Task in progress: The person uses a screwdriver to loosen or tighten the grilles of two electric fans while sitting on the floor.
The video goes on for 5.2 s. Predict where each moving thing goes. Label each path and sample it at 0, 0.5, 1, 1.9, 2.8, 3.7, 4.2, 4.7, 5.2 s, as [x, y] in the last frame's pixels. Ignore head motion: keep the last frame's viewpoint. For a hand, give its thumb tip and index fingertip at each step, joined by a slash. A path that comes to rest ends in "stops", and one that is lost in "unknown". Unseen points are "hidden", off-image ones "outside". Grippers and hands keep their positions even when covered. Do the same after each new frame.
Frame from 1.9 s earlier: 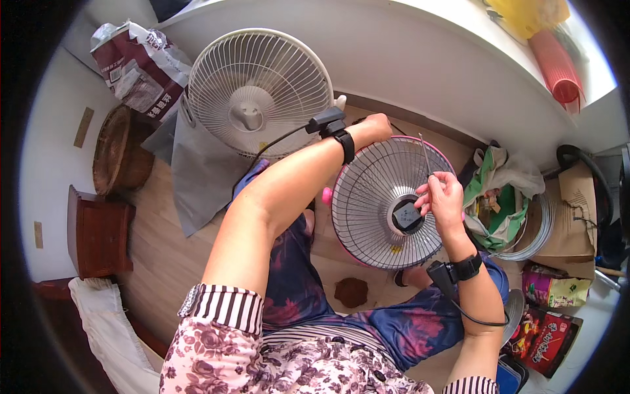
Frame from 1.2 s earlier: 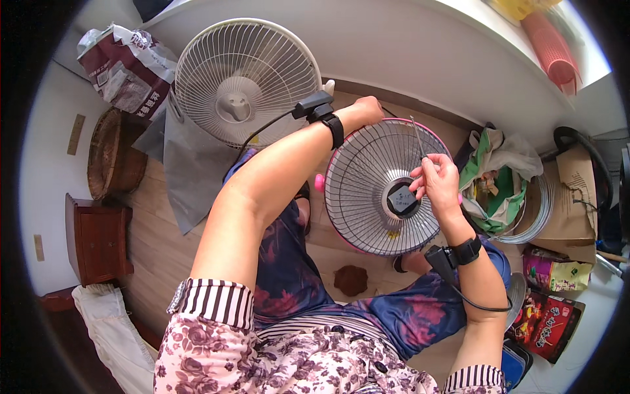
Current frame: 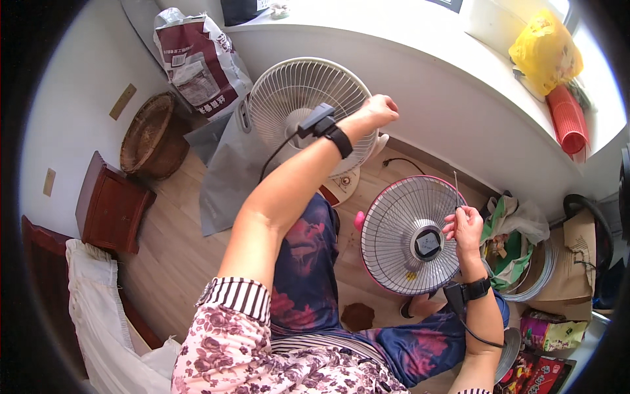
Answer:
screwdriver: [459, 204] [452, 204] [462, 207] [462, 204] [470, 205] [474, 203] stops
large grey plastic bag: [226, 172] [226, 172] [226, 172] [226, 172] [226, 172] [239, 180] [233, 174] [236, 173] [224, 167]
left hand: [395, 114]/[395, 109] [329, 66]/[322, 51] [334, 62]/[336, 60] [250, 78]/[250, 85] [248, 107]/[243, 99] [217, 122]/[207, 119] [210, 114]/[205, 109] [205, 119]/[196, 124] [199, 105]/[189, 106]
right hand: [460, 205]/[458, 205] [454, 205]/[454, 205] [464, 209]/[464, 209] [463, 207]/[462, 206] [473, 207]/[471, 206] stops

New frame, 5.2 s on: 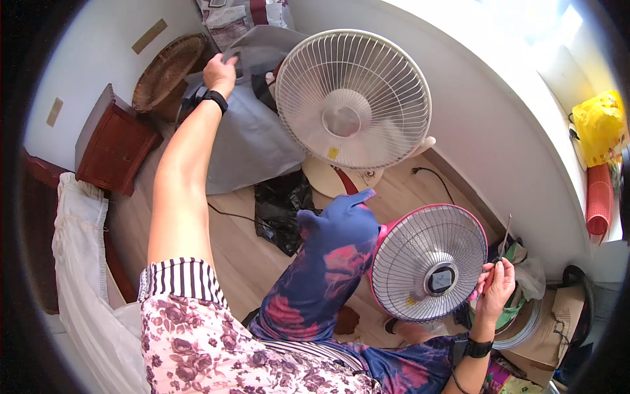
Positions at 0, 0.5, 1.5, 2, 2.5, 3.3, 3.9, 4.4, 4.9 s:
screwdriver: [502, 253] [500, 254] [500, 248] [498, 255] [495, 252] [494, 251] [490, 251] [487, 251] [487, 245]
large grey plastic bag: [248, 130] [242, 112] [361, 217] stops
left hand: [237, 54]/[225, 53] [208, 32]/[199, 37] [372, 153]/[375, 141] [458, 222]/[455, 218] [469, 220]/[457, 220] [461, 237]/[454, 231] [460, 238]/[447, 231] [453, 238]/[449, 232] [443, 234]/[443, 231]
right hand: [502, 261]/[501, 257] [501, 261]/[500, 256] [499, 254]/[498, 251] [496, 261]/[495, 259] [491, 262]/[490, 259] [492, 260]/[491, 257] [487, 260]/[487, 256] [485, 257]/[485, 255] [485, 253]/[484, 250]

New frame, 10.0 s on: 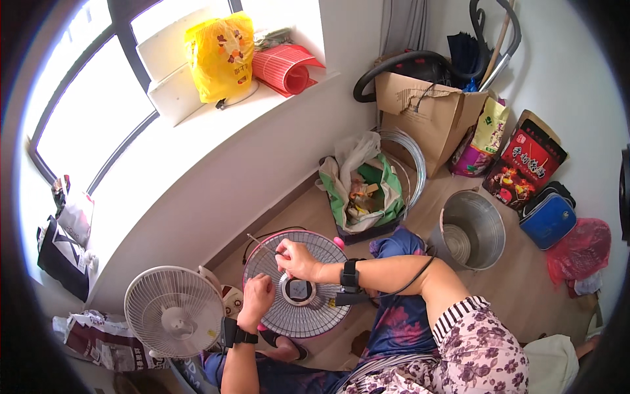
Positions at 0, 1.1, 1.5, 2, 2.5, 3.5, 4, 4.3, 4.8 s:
screwdriver: [272, 251] [272, 252] [271, 246] [260, 242] [259, 244] [258, 248] [261, 247] [265, 247] [267, 249]
left hand: [271, 283]/[268, 285] [270, 285]/[266, 286] [258, 275]/[253, 276] [216, 283]/[219, 288] [222, 279]/[226, 290] [228, 286]/[228, 296] [231, 286]/[227, 294] [239, 286]/[234, 293] [243, 292]/[236, 294]
right hand: [276, 254]/[277, 250] [276, 256]/[277, 252] [273, 250]/[275, 246] [264, 246]/[266, 244] [263, 247]/[267, 241] [263, 251]/[267, 245] [265, 250]/[268, 246] [271, 249]/[273, 245] [270, 252]/[273, 248]

